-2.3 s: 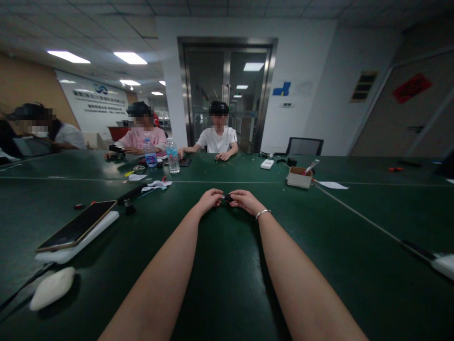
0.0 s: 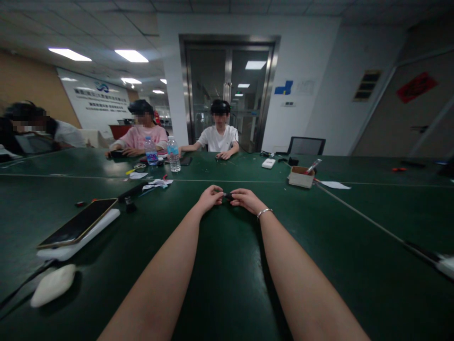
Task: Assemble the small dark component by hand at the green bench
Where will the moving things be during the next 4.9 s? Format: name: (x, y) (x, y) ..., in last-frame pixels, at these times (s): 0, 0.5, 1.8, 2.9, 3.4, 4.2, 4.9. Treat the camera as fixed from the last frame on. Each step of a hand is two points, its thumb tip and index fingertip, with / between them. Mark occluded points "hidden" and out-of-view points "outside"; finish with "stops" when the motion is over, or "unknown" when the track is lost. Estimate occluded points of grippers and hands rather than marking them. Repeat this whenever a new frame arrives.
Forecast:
left hand: (225, 192)/(223, 192) (224, 191)/(221, 197) (227, 192)/(226, 190) (226, 192)/(223, 199) (223, 191)/(223, 185) (225, 191)/(223, 198) (222, 188)/(219, 202)
right hand: (231, 196)/(231, 193) (231, 199)/(230, 194) (231, 197)/(228, 193) (230, 202)/(226, 196) (231, 198)/(228, 193) (230, 202)/(228, 194) (225, 205)/(225, 199)

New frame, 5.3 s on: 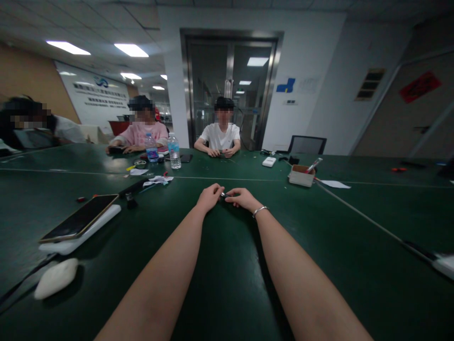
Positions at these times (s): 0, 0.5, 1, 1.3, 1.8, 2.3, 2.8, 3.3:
small black component: (227, 197) (228, 196) (229, 196) (228, 196) (229, 196) (227, 197) (271, 199) (321, 205)
small silver metal piece: (223, 194) (225, 193) (224, 195) (225, 194) (225, 194) (221, 195) (219, 193) (235, 188)
left hand: (224, 188)/(223, 193) (224, 191)/(225, 191) (225, 190)/(222, 195) (224, 190)/(225, 191) (225, 188)/(220, 197) (222, 187)/(218, 199) (219, 185)/(218, 195) (234, 182)/(234, 189)
right hand: (226, 201)/(225, 197) (228, 199)/(227, 196) (227, 200)/(227, 195) (227, 199)/(227, 194) (226, 200)/(225, 194) (224, 204)/(223, 196) (269, 203)/(268, 199) (254, 175)/(256, 176)

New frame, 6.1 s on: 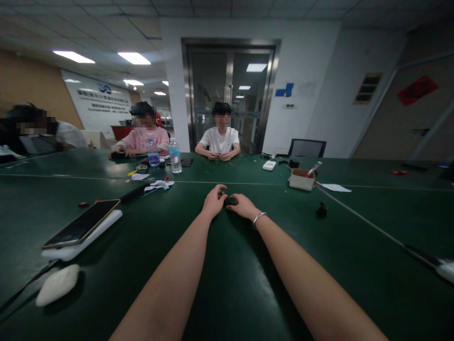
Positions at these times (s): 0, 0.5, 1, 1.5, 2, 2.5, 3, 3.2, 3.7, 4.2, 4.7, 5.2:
left hand: (226, 196)/(227, 189) (224, 191)/(224, 190) (226, 192)/(224, 197) (220, 187)/(220, 199) (224, 192)/(224, 194) (226, 195)/(226, 197) (222, 187)/(222, 200) (222, 187)/(221, 200) (222, 187)/(222, 200) (224, 192)/(224, 190) (225, 190)/(223, 196) (223, 189)/(220, 202)
right hand: (226, 208)/(228, 199) (229, 198)/(228, 193) (231, 196)/(229, 192) (227, 197)/(227, 192) (229, 192)/(230, 194) (230, 192)/(231, 195) (229, 199)/(228, 191) (230, 200)/(229, 191) (229, 197)/(229, 191) (231, 192)/(231, 193) (231, 195)/(230, 192) (230, 198)/(229, 191)

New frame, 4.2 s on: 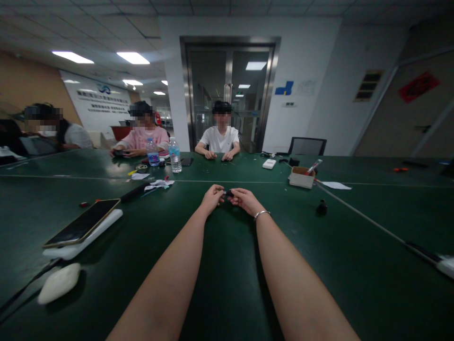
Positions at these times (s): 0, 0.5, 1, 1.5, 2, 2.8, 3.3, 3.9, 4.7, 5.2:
left hand: (224, 191)/(224, 189) (224, 189)/(222, 195) (222, 187)/(220, 201) (224, 188)/(222, 198) (226, 191)/(223, 193) stops

